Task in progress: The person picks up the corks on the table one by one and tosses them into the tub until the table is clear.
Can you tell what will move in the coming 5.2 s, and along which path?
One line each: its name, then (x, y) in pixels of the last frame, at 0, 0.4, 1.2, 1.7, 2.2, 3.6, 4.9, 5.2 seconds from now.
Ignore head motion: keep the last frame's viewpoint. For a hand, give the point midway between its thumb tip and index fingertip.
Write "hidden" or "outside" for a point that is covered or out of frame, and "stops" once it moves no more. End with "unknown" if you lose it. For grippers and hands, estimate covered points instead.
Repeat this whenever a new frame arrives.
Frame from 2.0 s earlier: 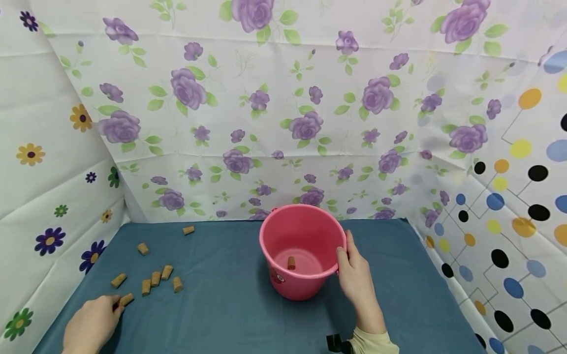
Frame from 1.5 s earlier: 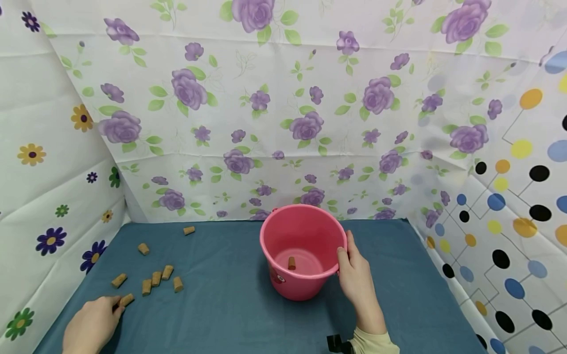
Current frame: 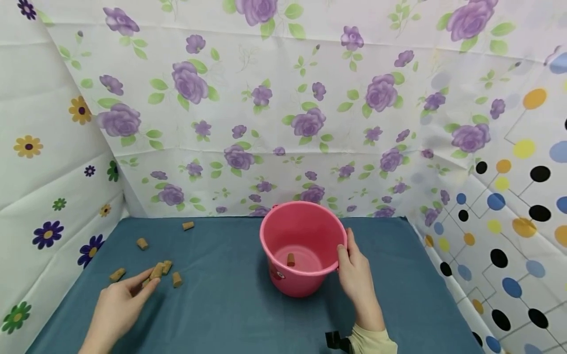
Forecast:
brown cork: (157, 271) (185, 260) (221, 252) (229, 254) (236, 255) (272, 236) hidden hidden
left hand: (159, 270) (186, 260) (221, 250) (229, 252) (236, 254) (272, 238) (310, 236) (302, 236)

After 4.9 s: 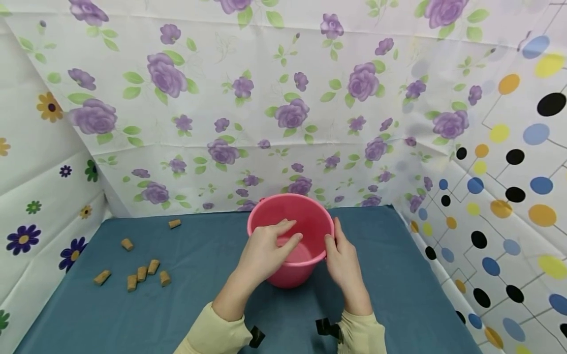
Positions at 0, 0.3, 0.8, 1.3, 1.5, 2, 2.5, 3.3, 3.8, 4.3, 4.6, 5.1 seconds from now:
left hand: (297, 229) (288, 229) (254, 229) (203, 246) (185, 249) (166, 256) (168, 272) (172, 280) (173, 286) stops

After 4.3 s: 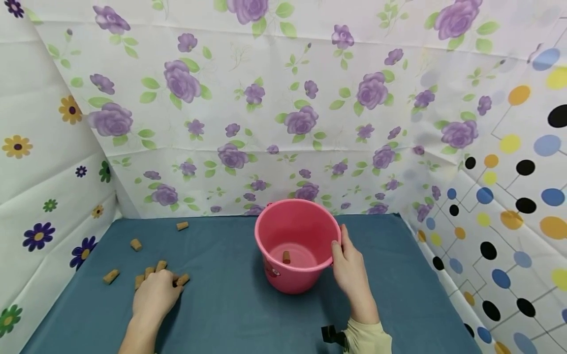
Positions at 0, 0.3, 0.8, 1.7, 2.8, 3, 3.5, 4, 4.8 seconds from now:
brown cork: (183, 280) (183, 279) (182, 280) (182, 278) (183, 273) (184, 271) (187, 262) (191, 258) (215, 242)
left hand: (182, 286) (182, 285) (182, 286) (184, 284) (183, 276) (184, 273) (187, 263) (191, 257) (214, 242)

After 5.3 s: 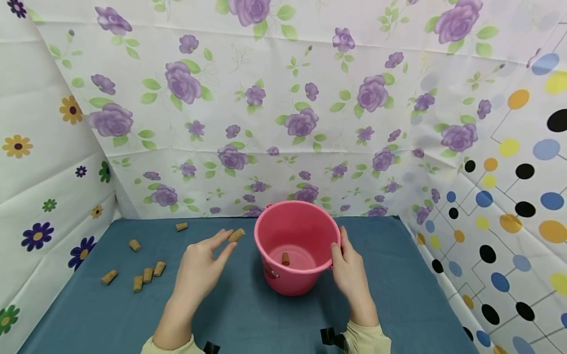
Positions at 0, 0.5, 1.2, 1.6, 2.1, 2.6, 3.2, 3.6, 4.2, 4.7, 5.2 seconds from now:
brown cork: (237, 235) (257, 229) (289, 232) (301, 235) (316, 237) (320, 237) hidden hidden hidden (305, 251) (305, 251)
left hand: (234, 236) (253, 231) (285, 235) (297, 237) (312, 240) (316, 242) (316, 233) (313, 232) (312, 232) (298, 237) (251, 236)

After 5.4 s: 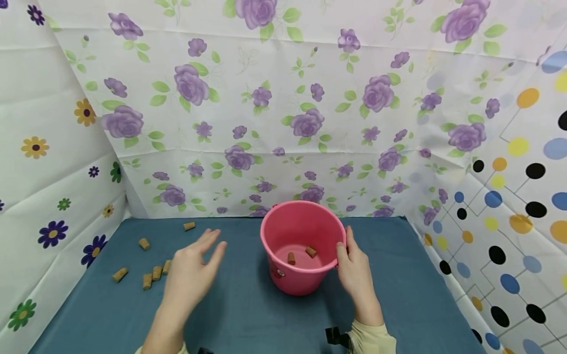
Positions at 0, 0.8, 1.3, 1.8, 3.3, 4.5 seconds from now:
left hand: (225, 234) (142, 248) (124, 263) (118, 275) (119, 274) (121, 264)

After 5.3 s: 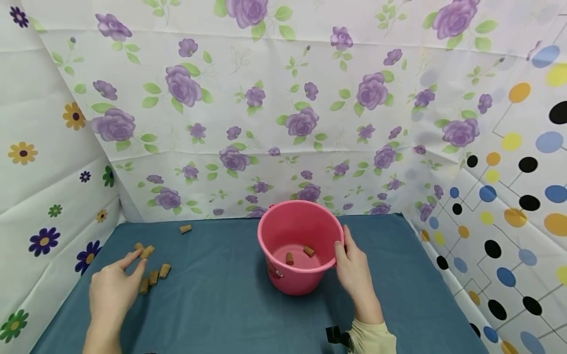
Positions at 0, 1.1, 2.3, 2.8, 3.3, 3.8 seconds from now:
brown cork: (147, 252) (227, 240) (295, 233) (304, 233) hidden hidden
left hand: (144, 254) (223, 240) (291, 233) (299, 233) (298, 232) (293, 232)

